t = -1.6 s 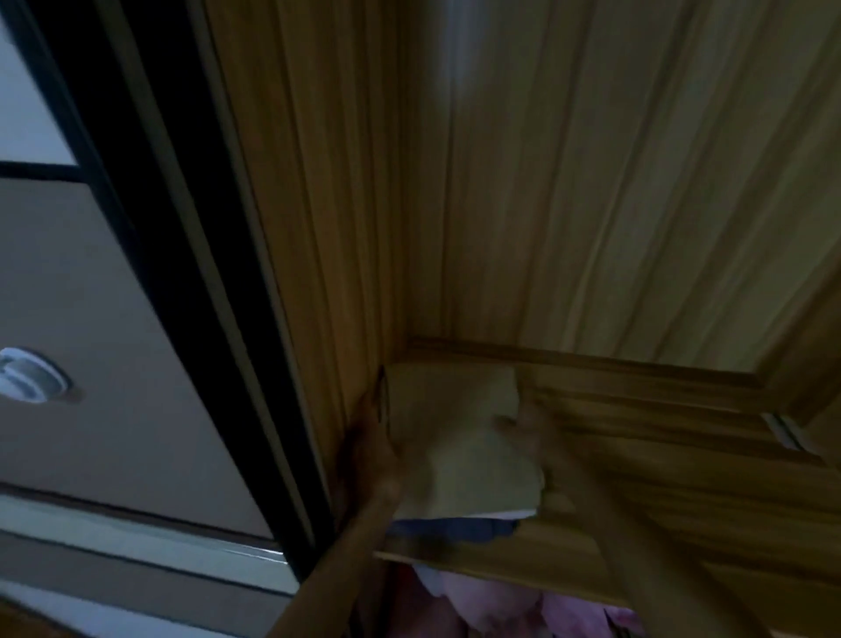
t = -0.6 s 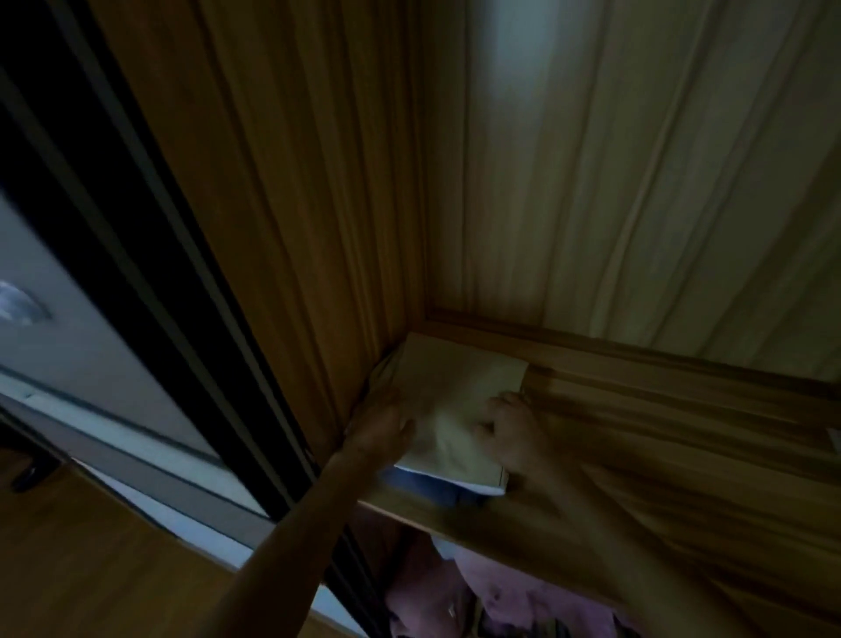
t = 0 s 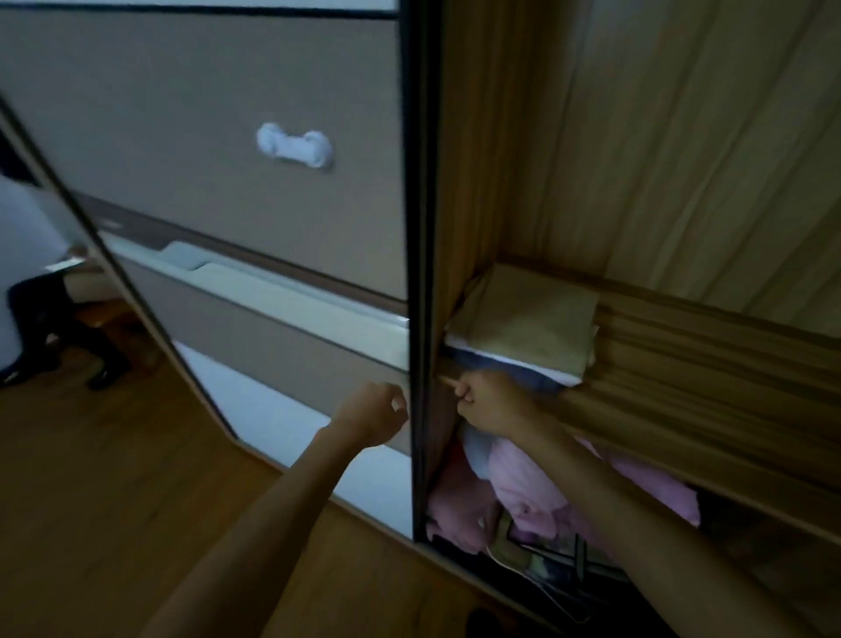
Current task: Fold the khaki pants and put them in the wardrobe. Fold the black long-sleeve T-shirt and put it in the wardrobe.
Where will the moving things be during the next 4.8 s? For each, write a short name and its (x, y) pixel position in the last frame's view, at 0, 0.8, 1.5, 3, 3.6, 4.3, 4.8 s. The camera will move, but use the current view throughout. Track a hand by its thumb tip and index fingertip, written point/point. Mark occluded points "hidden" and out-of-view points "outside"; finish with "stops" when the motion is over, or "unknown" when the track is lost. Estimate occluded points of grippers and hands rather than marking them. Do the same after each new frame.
left hand: (401, 407)/(402, 408) outside unknown
right hand: (462, 404)/(460, 400) outside outside outside outside unknown

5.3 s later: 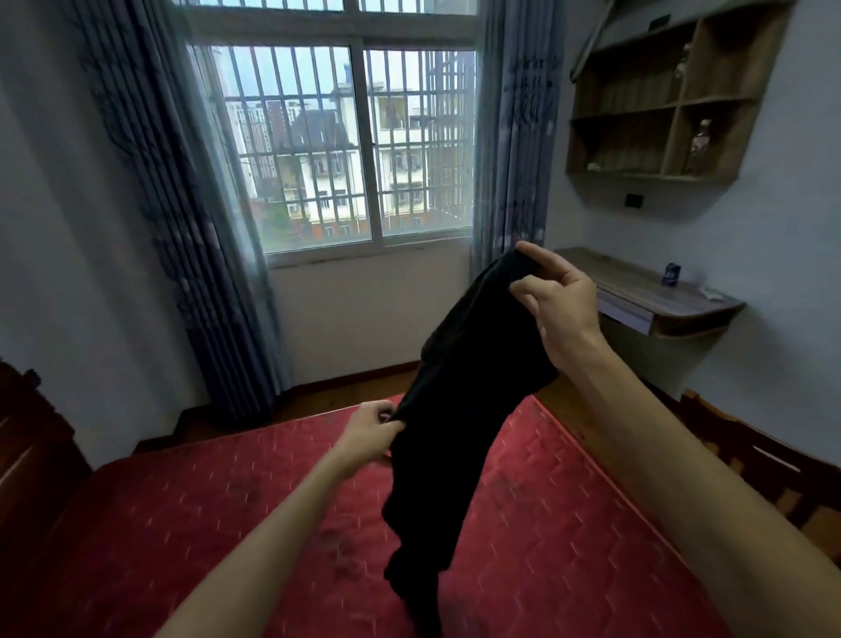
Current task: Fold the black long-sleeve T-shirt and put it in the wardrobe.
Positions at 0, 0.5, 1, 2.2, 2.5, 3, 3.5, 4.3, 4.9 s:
black long-sleeve T-shirt: (453, 414) (477, 457) (435, 462) (338, 557) outside outside outside outside outside
left hand: (405, 426)/(410, 426) (448, 364)/(445, 372) (392, 325)/(418, 311) (184, 454)/(181, 452) (119, 577)/(108, 592) outside outside outside outside
right hand: (510, 287)/(514, 246) (455, 311)/(465, 280) (466, 473)/(469, 485) (463, 429)/(485, 423) (453, 534)/(489, 517) outside outside (401, 637)/(405, 604) outside

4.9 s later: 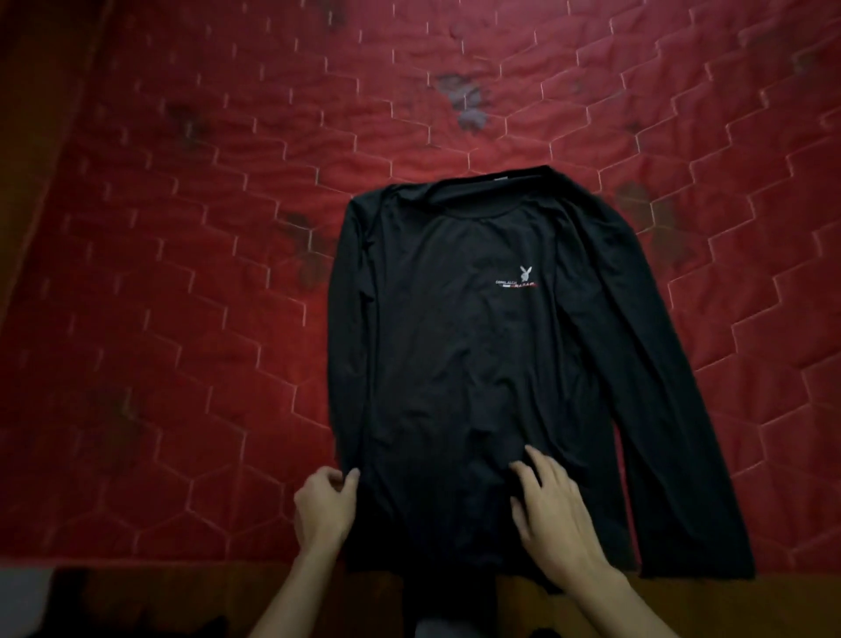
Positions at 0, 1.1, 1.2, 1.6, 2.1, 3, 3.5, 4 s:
black long-sleeve T-shirt: (473, 375) (232, 292) (229, 285) (267, 263) (470, 309) (509, 324) (557, 300) (571, 261)
left hand: (353, 466)/(341, 476) outside/(28, 320) outside/(30, 310) (219, 284)/(256, 314) (337, 249)/(340, 246) (653, 358)/(646, 348) (799, 461)/(813, 411) outside
right hand: (511, 504)/(511, 467) (29, 348)/(16, 299) (49, 327)/(37, 309) (177, 223)/(187, 199) (577, 214)/(565, 211) (701, 430)/(719, 441) outside outside

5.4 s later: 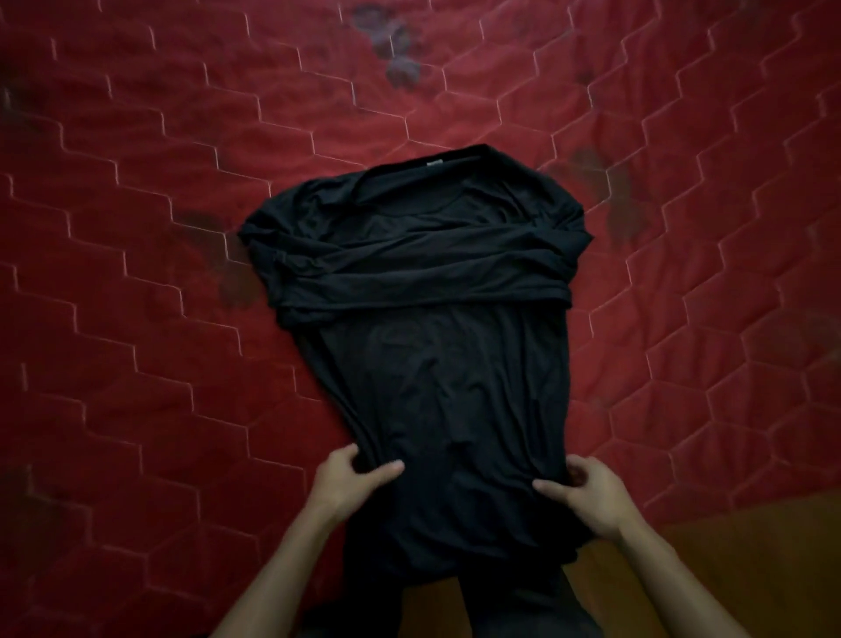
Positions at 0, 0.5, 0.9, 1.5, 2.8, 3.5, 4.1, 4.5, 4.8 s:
black long-sleeve T-shirt: (440, 355) (430, 365) (427, 250) (430, 258) (348, 317) hidden hidden hidden hidden
left hand: (405, 473)/(382, 460) (321, 480)/(324, 474) (218, 214)/(244, 239) (289, 332)/(261, 338) (289, 385)/(292, 346) unknown
right hand: (531, 484)/(546, 471) (605, 461)/(599, 463) (614, 164)/(584, 191) (555, 295)/(571, 303) (407, 354)/(403, 313) unknown

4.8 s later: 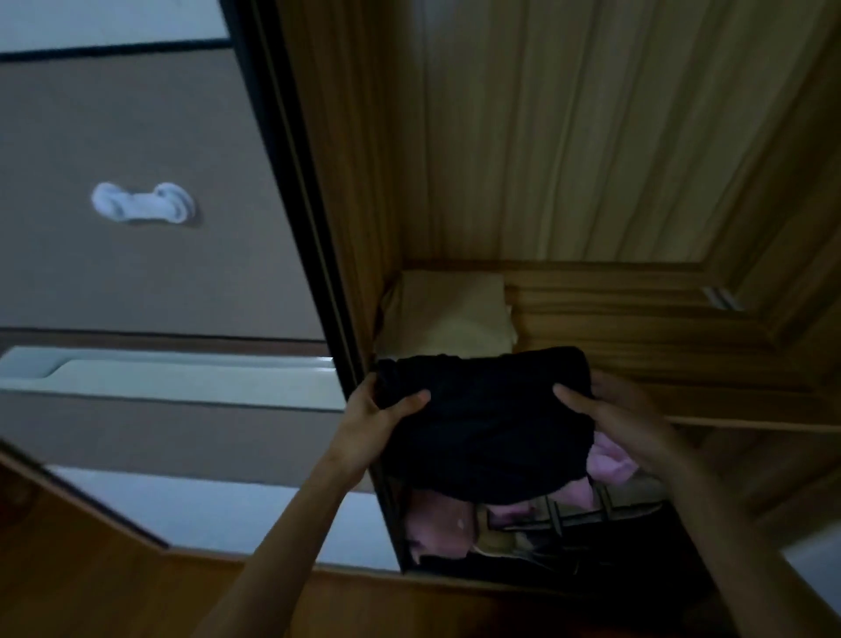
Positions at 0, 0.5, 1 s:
black long-sleeve T-shirt: (484, 421) (460, 305) (455, 309)
left hand: (428, 396)/(410, 376) (417, 273)/(397, 255) (455, 301)/(440, 289)
right hand: (550, 388)/(548, 381) (485, 280)/(499, 269) (471, 304)/(469, 291)

